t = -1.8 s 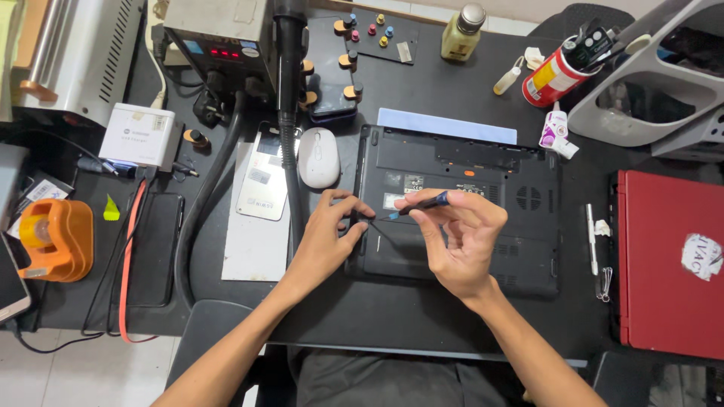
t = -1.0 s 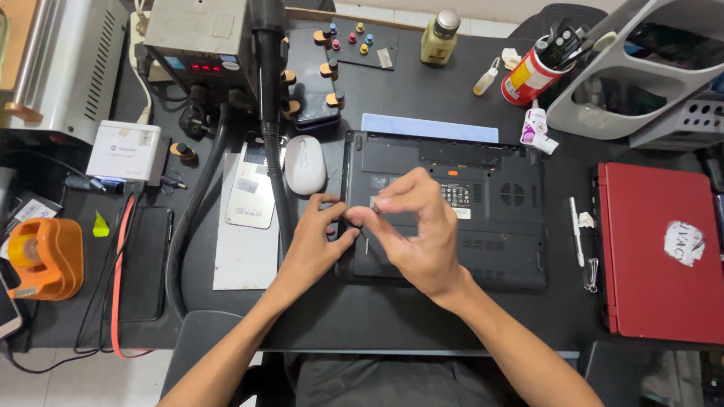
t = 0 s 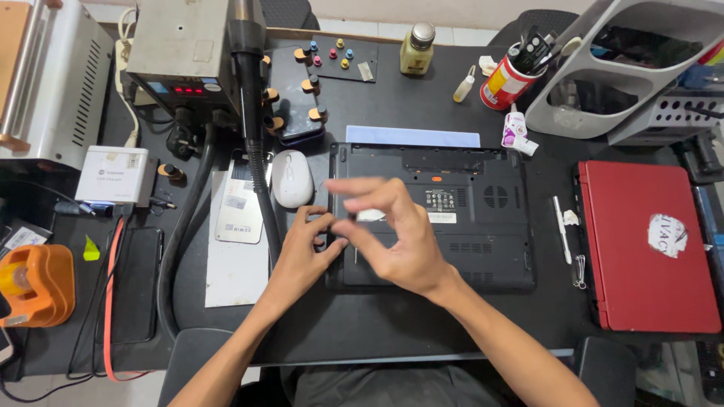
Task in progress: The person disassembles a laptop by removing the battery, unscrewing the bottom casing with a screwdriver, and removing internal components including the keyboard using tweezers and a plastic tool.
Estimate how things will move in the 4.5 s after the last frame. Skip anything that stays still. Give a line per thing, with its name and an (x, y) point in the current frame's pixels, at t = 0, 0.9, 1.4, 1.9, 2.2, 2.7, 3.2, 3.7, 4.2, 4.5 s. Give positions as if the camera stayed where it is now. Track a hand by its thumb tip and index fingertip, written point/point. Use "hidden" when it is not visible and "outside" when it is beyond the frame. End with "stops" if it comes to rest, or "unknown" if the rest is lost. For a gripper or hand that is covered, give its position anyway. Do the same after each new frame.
black and blue screwdriver: (337, 227) (360, 208) (488, 183) (607, 225) (631, 247) (615, 248) (622, 134) (597, 40) (552, 60) (552, 60)
left hand: (344, 240)/(340, 223) (345, 239)/(340, 230) (348, 222)/(336, 233) (498, 198)/(498, 192) (563, 179)/(568, 172) (562, 167)/(555, 161) (456, 241)/(463, 195) (446, 244)/(449, 198) stops
right hand: (348, 224)/(359, 207) (373, 209)/(391, 180) (519, 220)/(526, 190) (597, 244)/(599, 221) (626, 252)/(631, 239) (624, 250)/(619, 244) (645, 127)/(665, 124) (584, 33)/(611, 17) (592, 78)/(604, 62) (581, 205)/(585, 200)

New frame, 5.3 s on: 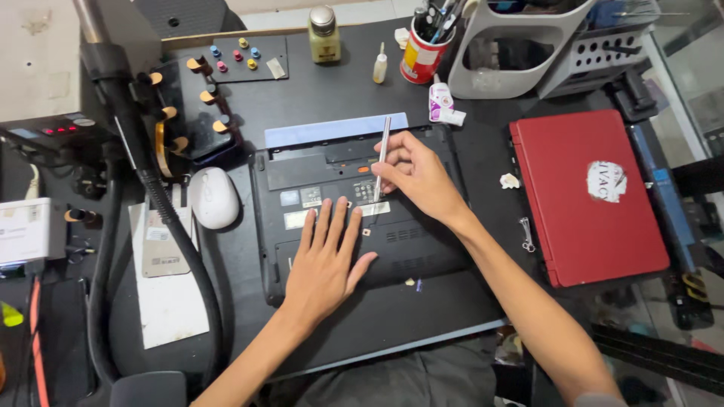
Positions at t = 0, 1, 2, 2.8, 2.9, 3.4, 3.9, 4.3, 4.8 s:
laptop access cover panel: (370, 252) (370, 252) (369, 252) (421, 208) (428, 202) (498, 173) (389, 142) (317, 94) (300, 93)
slim silver pry knife: (381, 164) (372, 174) (479, 198) hidden hidden hidden hidden hidden hidden
left hand: (372, 256)/(354, 209) (376, 258)/(354, 215) (385, 253)/(369, 229) (429, 254)/(460, 238) (436, 249)/(465, 230) (443, 257)/(453, 210) (367, 241)/(363, 205) (363, 256)/(350, 199) (362, 255)/(346, 200)
right hand: (377, 168)/(378, 151) (364, 182)/(368, 179) (486, 205)/(490, 193) (478, 286)/(474, 223) (479, 276)/(484, 216) (507, 230)/(533, 190) (417, 195)/(421, 155) (332, 124)/(314, 86) (324, 119)/(305, 85)

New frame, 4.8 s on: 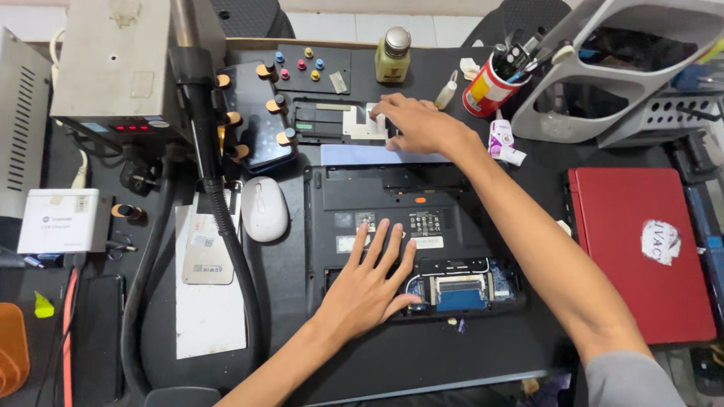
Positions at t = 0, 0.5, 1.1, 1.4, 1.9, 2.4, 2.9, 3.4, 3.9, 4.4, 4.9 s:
curved metal tweezers: hidden hidden hidden hidden hidden hidden hidden hidden (604, 32) (554, 212) (524, 285)
left hand: (420, 302)/(411, 242) (409, 289)/(411, 248) (407, 289)/(417, 270) (410, 294)/(421, 273) (415, 295)/(427, 268) (413, 296)/(420, 264) stops
right hand: (389, 151)/(374, 115) (493, 164)/(491, 148) (546, 227)/(543, 220) (530, 230)/(528, 222) (557, 208)/(560, 199) (524, 191)/(523, 184) (474, 63)/(504, 41) (486, 51)/(513, 36) (654, 9)/(681, 5) (548, 183)/(551, 160) (496, 283)/(476, 270)

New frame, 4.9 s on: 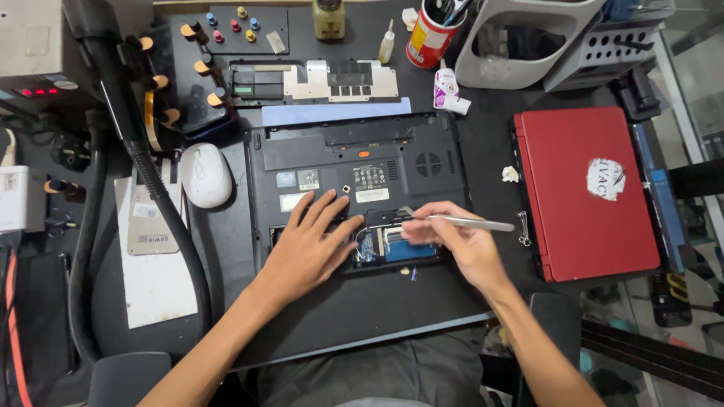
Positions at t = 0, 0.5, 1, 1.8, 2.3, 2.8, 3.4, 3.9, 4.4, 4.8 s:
curved metal tweezers: (462, 222) (417, 264) (407, 266) (414, 254) (420, 254) (435, 257) (449, 254) (432, 246) (437, 252) (438, 253)
thin white antenna wire: (387, 226) (387, 226) (387, 226) (394, 230) (394, 229) (396, 229) stops
left hand: (353, 245)/(359, 217) (346, 234)/(351, 215) (347, 238)/(354, 219) (350, 242)/(355, 219) (351, 242)/(355, 219) (363, 238)/(365, 222) (376, 229)/(376, 219) (377, 224)/(374, 215) (379, 235)/(381, 227) (378, 242)/(391, 232)
right hand: (435, 222)/(417, 213) (395, 260)/(403, 247) (388, 263)/(398, 253) (395, 248)/(404, 245) (398, 247)/(410, 247) (413, 252)/(427, 247) (424, 248)/(438, 241) (416, 247)/(427, 240) (418, 247)/(429, 244) (418, 247)/(431, 246)

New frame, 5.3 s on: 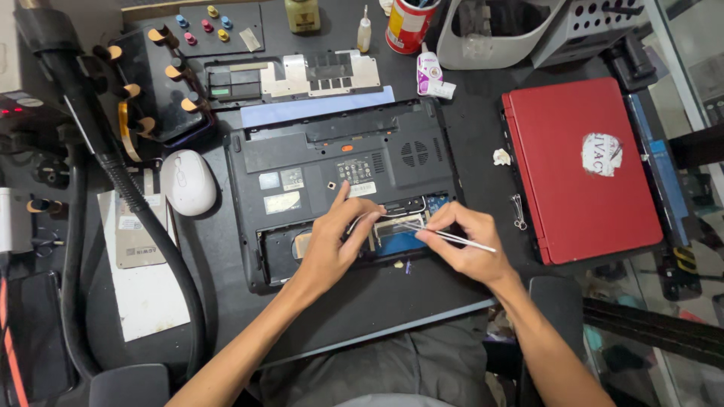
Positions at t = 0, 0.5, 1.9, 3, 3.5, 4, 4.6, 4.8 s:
curved metal tweezers: (448, 236) (462, 237) (471, 232) (473, 222) (486, 218) (500, 203) (533, 193) (497, 177)
thin white antenna wire: (384, 216) (384, 214) (384, 208) (385, 204) (373, 197) (396, 246) (388, 234) (375, 253)
left hand: (373, 216)/(378, 211) (373, 213)/(380, 214) (371, 209)/(378, 210) (372, 210)/(380, 207) (355, 192)/(362, 189) (449, 346)/(465, 326) (366, 263)/(363, 250) (314, 246)/(312, 235)
right hand: (425, 231)/(437, 227) (430, 235)/(444, 225) (443, 227)/(455, 221) (448, 215)/(459, 214) (462, 205)/(476, 203) (479, 193)/(497, 190) (513, 185)/(503, 187) (494, 182)/(493, 166)

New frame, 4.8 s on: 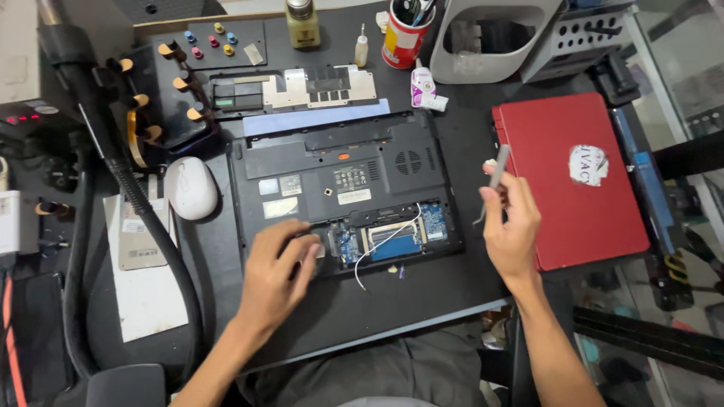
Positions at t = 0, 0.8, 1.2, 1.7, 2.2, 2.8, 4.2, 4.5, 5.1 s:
black laptop: (344, 198) (344, 198) (344, 198) (342, 210) (344, 217) stops
slim silver pry knife: hidden hidden hidden (454, 216) (454, 216) (464, 195) (472, 203) (471, 209) (472, 202)
curved metal tweezers: (493, 184) (474, 196) (475, 184) stops
left hand: (316, 247)/(314, 237) (266, 221)/(247, 200) (259, 218)/(245, 200) (260, 224)/(249, 207) (255, 224)/(248, 208) (255, 225)/(246, 210) (269, 223)/(261, 207) (270, 223)/(260, 205) (297, 207)/(287, 183)
right hand: (490, 189)/(490, 174) (464, 193)/(466, 180) (447, 195)/(453, 181) (458, 198)/(456, 196) (463, 213)/(448, 195) (466, 201)/(466, 187) (455, 194)/(462, 189) (465, 206)/(472, 206) (450, 96)/(453, 93)

